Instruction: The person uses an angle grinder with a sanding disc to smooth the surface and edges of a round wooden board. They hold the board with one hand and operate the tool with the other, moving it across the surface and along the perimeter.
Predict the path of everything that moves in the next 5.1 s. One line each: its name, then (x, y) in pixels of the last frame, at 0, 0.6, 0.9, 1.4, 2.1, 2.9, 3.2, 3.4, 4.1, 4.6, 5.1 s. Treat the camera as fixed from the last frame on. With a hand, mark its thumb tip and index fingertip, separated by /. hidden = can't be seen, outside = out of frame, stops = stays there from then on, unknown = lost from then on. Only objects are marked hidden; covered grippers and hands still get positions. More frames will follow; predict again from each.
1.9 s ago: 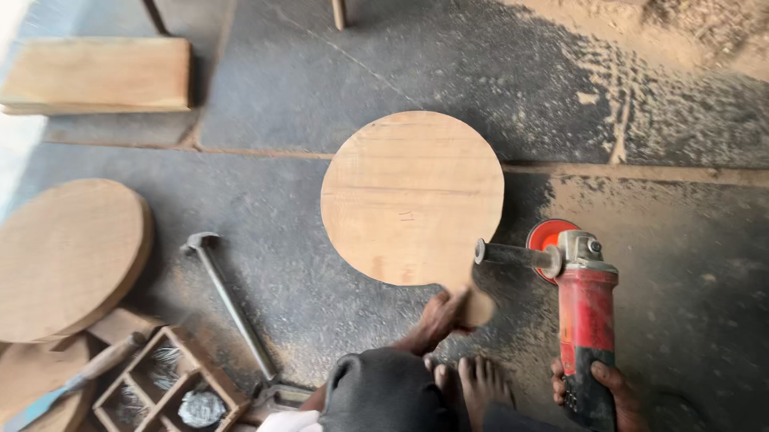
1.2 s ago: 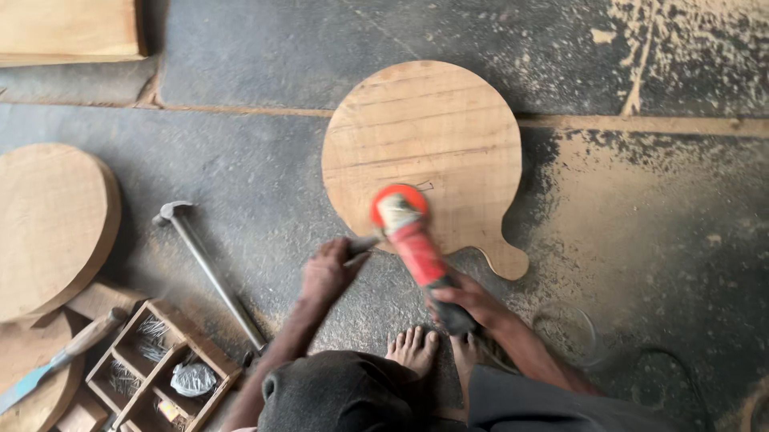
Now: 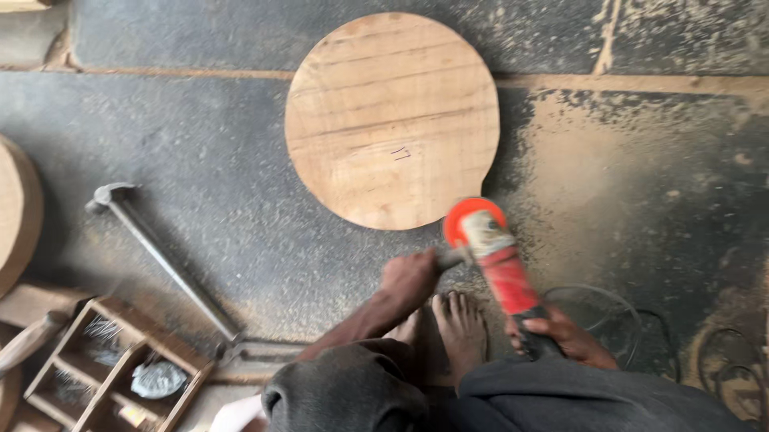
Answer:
red angle grinder: (505, 276) (423, 179) (340, 162) (430, 50) (432, 186) (428, 205) (507, 263) (444, 266) (427, 256) (520, 285) (449, 257)
left hand: (440, 265)/(430, 265) (361, 175)/(351, 177) (284, 166)/(277, 175) (416, 184)/(389, 139) (357, 224)/(324, 187) (361, 210)/(348, 194) (435, 261)/(423, 240) (378, 283)/(370, 267) (364, 268)/(356, 256) (453, 277)/(443, 261) (386, 268)/(375, 254)
right hand: (529, 324)/(511, 307) (443, 211)/(433, 212) (363, 186)/(355, 180) (438, 87)/(430, 96) (451, 221)/(440, 225) (453, 245)/(441, 244) (532, 305)/(518, 299) (469, 309)/(453, 288) (453, 297)/(433, 272) (533, 330)/(513, 323) (473, 300)/(457, 280)

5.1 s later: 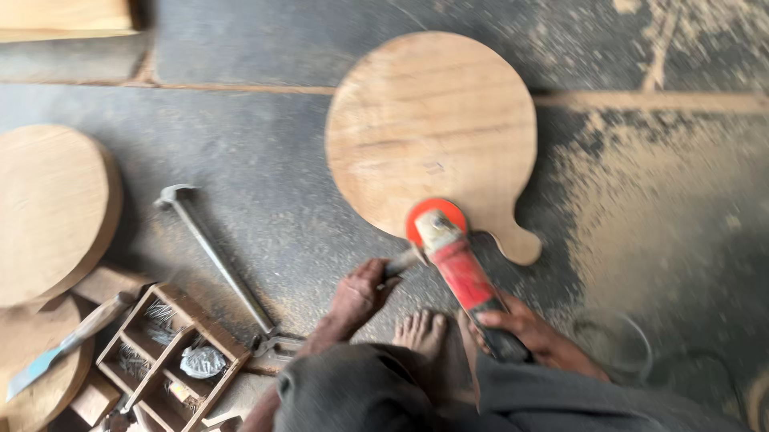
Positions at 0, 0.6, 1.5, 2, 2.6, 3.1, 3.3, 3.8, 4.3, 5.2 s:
red angle grinder: (463, 274) (348, 196) (442, 95) (491, 245) (497, 192) (528, 157) (525, 231) (516, 243) (519, 286) (416, 262)
left hand: (400, 282)/(390, 267) (299, 206)/(284, 202) (385, 223)/(360, 180) (367, 224)/(336, 188) (371, 251)/(356, 209) (377, 214)/(356, 172) (376, 211)/(354, 170) (375, 219)/(353, 177) (377, 228)/(355, 185) (351, 267)/(343, 263)
right hand: (484, 319)/(470, 297) (362, 225)/(355, 223) (453, 130)/(445, 141) (502, 287)/(489, 288) (505, 235)/(489, 241) (534, 203)/(514, 207) (531, 278)/(512, 277) (523, 292)/(510, 280) (530, 334)/(518, 320) (436, 300)/(427, 280)

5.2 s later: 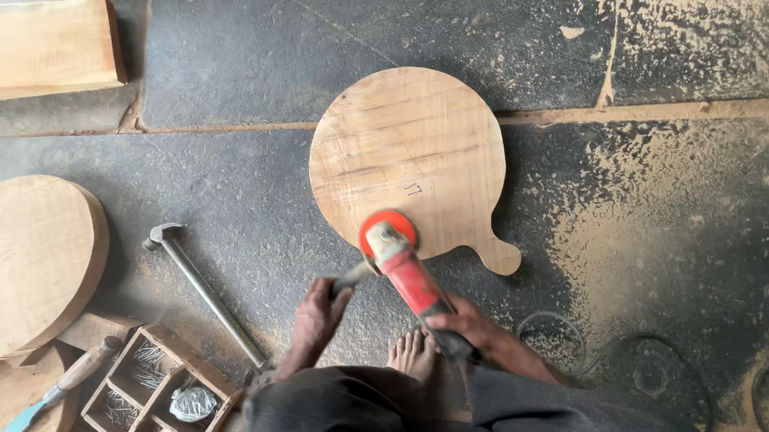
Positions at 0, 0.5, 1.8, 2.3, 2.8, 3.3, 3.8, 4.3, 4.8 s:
round wooden board with handle: (407, 164) (407, 164) (407, 164) (399, 134) (393, 125) (334, 27) (367, 36) (384, 26) (387, 19)
red angle grinder: (411, 282) (473, 180) (491, 152) (581, 285) (687, 323) (705, 282) (688, 206) (608, 175) (604, 162)
left hand: (348, 288)/(341, 284) (411, 251)/(391, 204) (380, 225)/(358, 181) (508, 147)/(513, 133) (518, 150)/(488, 140) outside outside outside outside
right hand: (431, 320)/(423, 300) (482, 219)/(473, 220) (493, 191)/(482, 200) (585, 335)/(562, 325) (677, 377)/(630, 353) (682, 350)/(646, 297) (642, 313)/(636, 256) (589, 267)/(584, 223) (586, 253)/(581, 212)

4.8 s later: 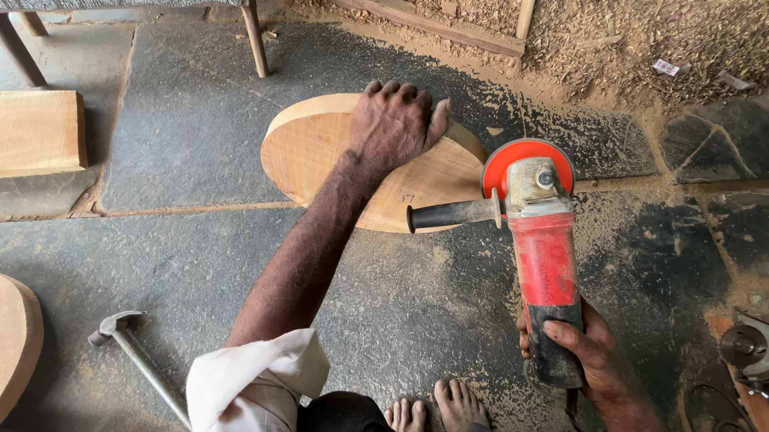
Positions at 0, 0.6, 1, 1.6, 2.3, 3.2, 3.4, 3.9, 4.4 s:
round wooden board with handle: (375, 166) (379, 161) (377, 159) (372, 161) (365, 157) (365, 160) (362, 165) (363, 163) (356, 165)
red angle grinder: (544, 258) (558, 266) (557, 256) (550, 254) (579, 245) (627, 273) (569, 249) (563, 285) (538, 239)
left hand: (445, 104)/(419, 110) (446, 95)/(418, 105) (447, 92)/(417, 105) (452, 96)/(421, 105) (460, 96)/(422, 105) (424, 88)/(396, 106) (421, 90)/(395, 105) (388, 77)/(370, 95) (356, 83)/(343, 101)
right hand: (554, 323)/(536, 296) (560, 329)/(547, 300) (561, 323)/(555, 292) (558, 324)/(551, 290) (575, 314)/(583, 289) (620, 338)/(600, 306) (582, 317)/(546, 303) (590, 336)/(534, 311) (557, 298)/(501, 265)

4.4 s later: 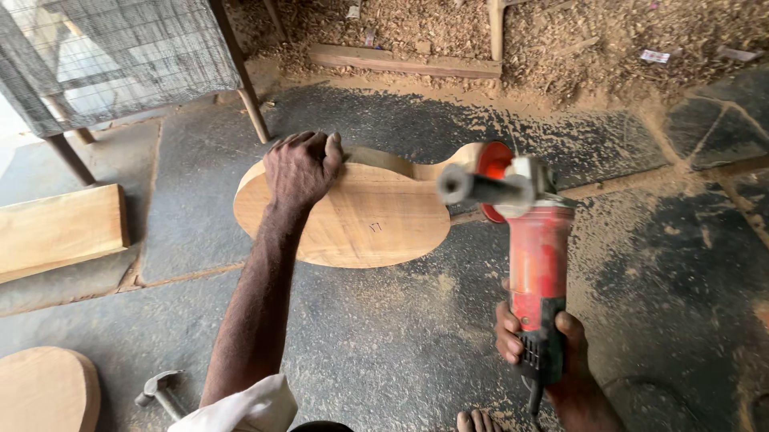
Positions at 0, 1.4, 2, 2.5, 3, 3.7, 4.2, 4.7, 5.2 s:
round wooden board with handle: (345, 209) (324, 205) (283, 221) (297, 214) (321, 226) (323, 252) stops
red angle grinder: (537, 256) (502, 252) (574, 303) (651, 317) (625, 343) (480, 359) (455, 357) (466, 353) (455, 356)
left hand: (333, 135)/(327, 152) (273, 128)/(274, 147) (211, 161)/(230, 158) (323, 176)/(281, 132) (348, 247)/(349, 232) (331, 328)/(356, 300) (344, 330)/(354, 300) stops
right hand: (563, 318)/(506, 287) (518, 314)/(482, 304) (599, 366)/(555, 350) (671, 392)/(613, 344) (640, 424)/(594, 379) (505, 406)/(493, 398) (480, 399)/(469, 394) (489, 396)/(480, 386) (480, 397)/(470, 385)

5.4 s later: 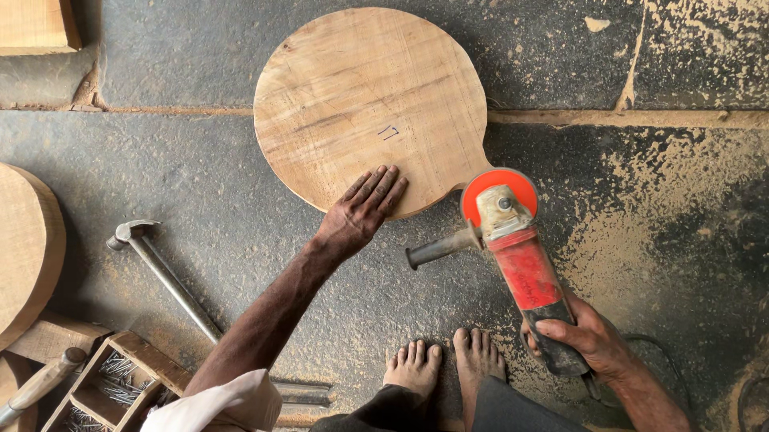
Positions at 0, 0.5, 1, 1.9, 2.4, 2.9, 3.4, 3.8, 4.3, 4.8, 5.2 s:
round wooden board with handle: (370, 113) (372, 112) (385, 109) (392, 108) (386, 84) (425, 55) (432, 51) (428, 45) (431, 45) (432, 42) (430, 37)
red angle grinder: (524, 269) (563, 306) (588, 298) (581, 318) (690, 277) (661, 236) (658, 234) (675, 245) (663, 223) (673, 238) (669, 223)
left hand: (386, 215)/(402, 179) (381, 206)/(405, 177) (388, 202)/(409, 167) (389, 198)/(410, 152) (420, 46)/outside (563, 55)/outside (562, 52)/outside (556, 49)/outside (559, 49)/outside (561, 47)/outside (563, 41)/outside
right hand: (543, 322)/(529, 299) (575, 363)/(564, 336) (597, 355)/(573, 332) (598, 379)/(564, 354) (668, 357)/(656, 299) (652, 320)/(632, 262) (647, 309)/(633, 258) (659, 324)/(641, 269) (649, 311)/(622, 262) (656, 326)/(641, 262) (649, 311)/(636, 255)

